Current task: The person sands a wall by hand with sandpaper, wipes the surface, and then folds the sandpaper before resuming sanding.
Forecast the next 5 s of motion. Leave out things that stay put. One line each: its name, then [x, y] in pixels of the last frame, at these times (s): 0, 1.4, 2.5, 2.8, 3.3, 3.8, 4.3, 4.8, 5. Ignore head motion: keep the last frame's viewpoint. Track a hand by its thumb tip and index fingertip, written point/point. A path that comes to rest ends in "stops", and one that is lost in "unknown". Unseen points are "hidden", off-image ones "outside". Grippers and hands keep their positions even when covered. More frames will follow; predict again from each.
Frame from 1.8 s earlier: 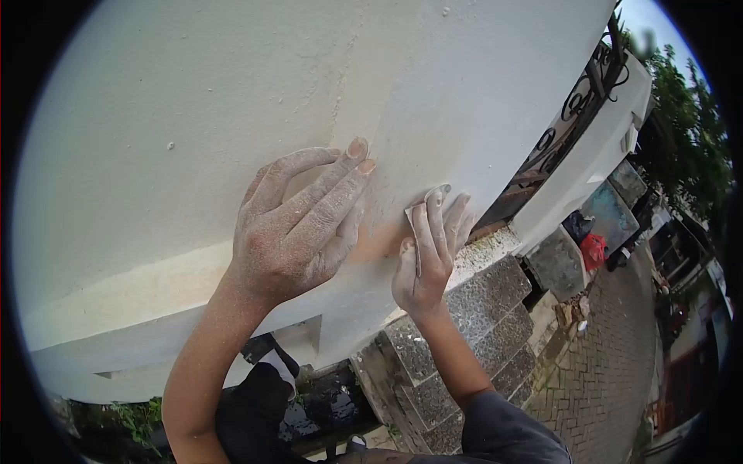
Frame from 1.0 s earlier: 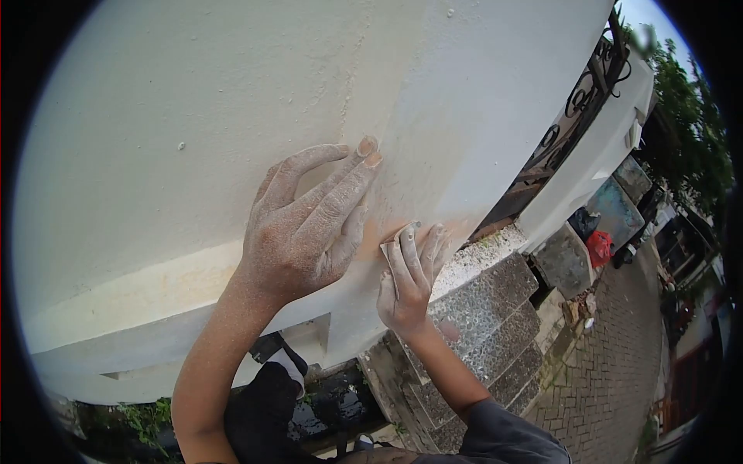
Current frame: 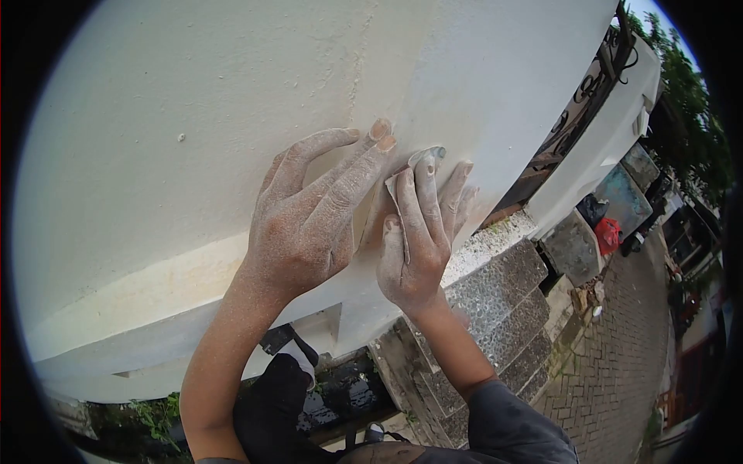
folded piece of sandpaper: [413, 176] [463, 161] [463, 176] [434, 221] [469, 161] [465, 160] [435, 220] [473, 148] [435, 201]
left hand: [354, 198]/[388, 146] [335, 194]/[386, 137] [369, 199]/[388, 143] [368, 200]/[386, 140] [372, 201]/[387, 146] [368, 201]/[386, 147] stops
right hand: [400, 222]/[400, 176] [436, 198]/[449, 153] [447, 209]/[451, 169] [425, 237]/[428, 204] [447, 197]/[454, 157] [441, 199]/[445, 164] [427, 234]/[431, 201] [448, 182]/[456, 142] [425, 229]/[428, 198]

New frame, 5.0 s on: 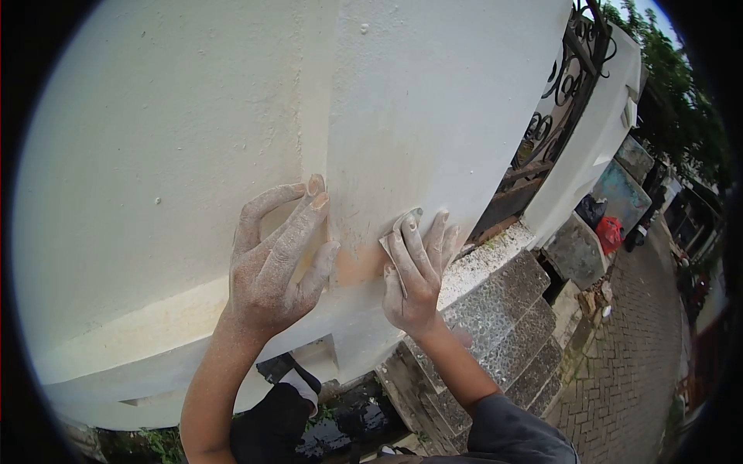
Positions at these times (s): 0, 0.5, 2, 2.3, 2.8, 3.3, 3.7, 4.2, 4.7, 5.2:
folded piece of sandpaper: [401, 234] [390, 207] [388, 191] [380, 252] [427, 167] [415, 212] [408, 240] [408, 235] [432, 154] [381, 254]
left hand: [320, 245]/[324, 195] [296, 273]/[316, 194] [293, 262]/[288, 194] [287, 261]/[285, 194] [298, 261]/[313, 195] [298, 267]/[328, 213] [296, 266]/[329, 213] [303, 264]/[334, 216] [298, 268]/[332, 216] [298, 268]/[333, 216]
right hand: [394, 262]/[392, 233] [376, 241]/[370, 206] [371, 234]/[365, 192] [377, 272]/[368, 248] [408, 211]/[411, 170] unknown

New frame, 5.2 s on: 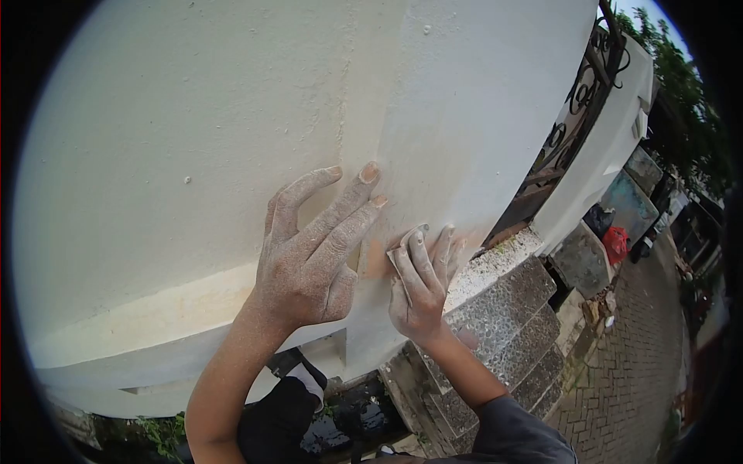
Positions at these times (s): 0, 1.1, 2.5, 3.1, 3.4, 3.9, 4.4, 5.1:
folded piece of sandpaper: [407, 248] [370, 282] [431, 212] [421, 265] [422, 269] [435, 226] [462, 144] [434, 197]
left hand: [332, 256]/[374, 205] [333, 264]/[367, 189] [330, 260]/[374, 200] stops
right hand: [400, 273]/[394, 247] [358, 302]/[348, 283] [403, 256]/[403, 229] [409, 278]/[409, 256] [413, 282]/[412, 260] [420, 257]/[417, 229] [432, 200]/[433, 160] [413, 231]/[409, 201]

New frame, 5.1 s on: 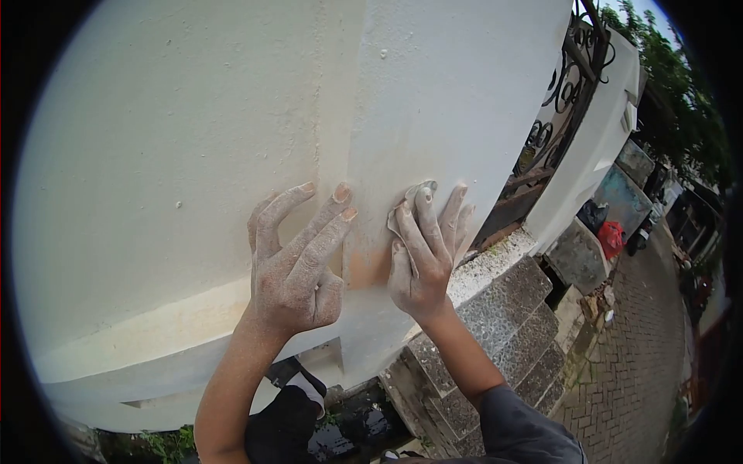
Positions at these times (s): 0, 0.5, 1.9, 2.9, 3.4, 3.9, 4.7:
folded piece of sandpaper: [411, 209] [410, 181] [366, 247] [368, 228] [359, 244] [363, 163] [362, 190]
left hand: [314, 269]/[348, 215] [315, 270]/[345, 210] [303, 264]/[310, 204] [310, 264]/[297, 187] [295, 262]/[272, 190] [301, 261]/[285, 190] [298, 264]/[280, 193]
right hand: [393, 242]/[387, 214] [386, 228]/[383, 192] [358, 275]/[346, 252] [353, 267]/[340, 241] [352, 277]/[338, 254] [355, 224]/[337, 182] [350, 244]/[330, 212]

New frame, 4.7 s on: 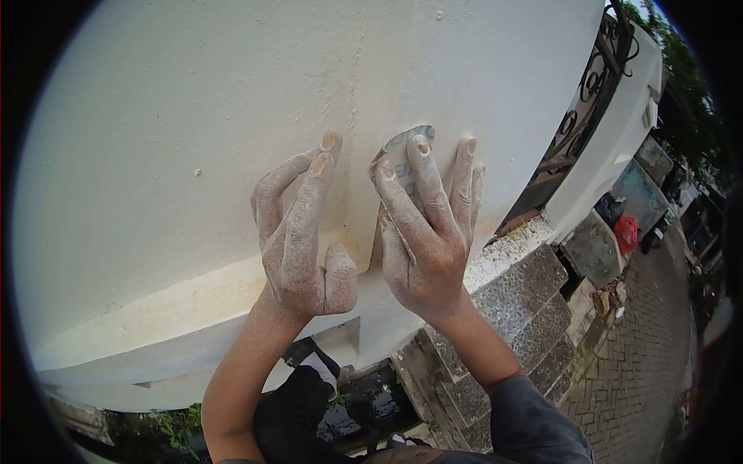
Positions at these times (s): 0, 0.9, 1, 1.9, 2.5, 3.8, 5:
folded piece of sandpaper: [402, 160] [375, 269] [381, 245] [427, 145] [423, 226] [448, 188] [430, 240]
left hand: [331, 237]/[317, 156] [314, 239]/[286, 153] [322, 239]/[300, 152] [331, 243]/[321, 160] [333, 243]/[341, 163] [347, 247]/[376, 178] [343, 254]/[370, 176]
right hand: [386, 217]/[368, 181] [373, 280]/[356, 263] [375, 268]/[360, 250] [402, 210]/[394, 176] [417, 253]/[412, 228] [435, 228]/[439, 188] [420, 261]/[417, 232]

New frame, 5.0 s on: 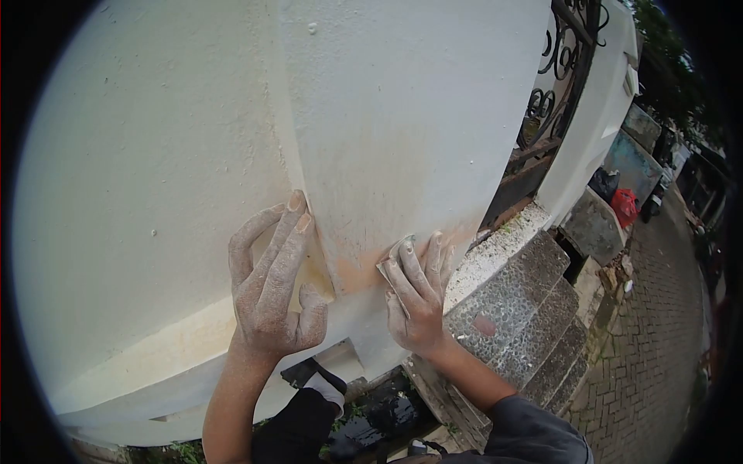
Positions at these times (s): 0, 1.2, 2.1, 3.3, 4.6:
folded piece of sandpaper: [396, 260] [433, 363] hidden [419, 359] [368, 384]
left hand: [296, 292]/[302, 215] [303, 287]/[325, 237] [309, 281]/[305, 228] [392, 344]/[394, 341] [363, 382]/[368, 370]
right hand: [390, 282]/[379, 255] [451, 368]/[435, 361] [438, 410]/[434, 410] [441, 367]/[428, 354] [403, 382]/[409, 338]

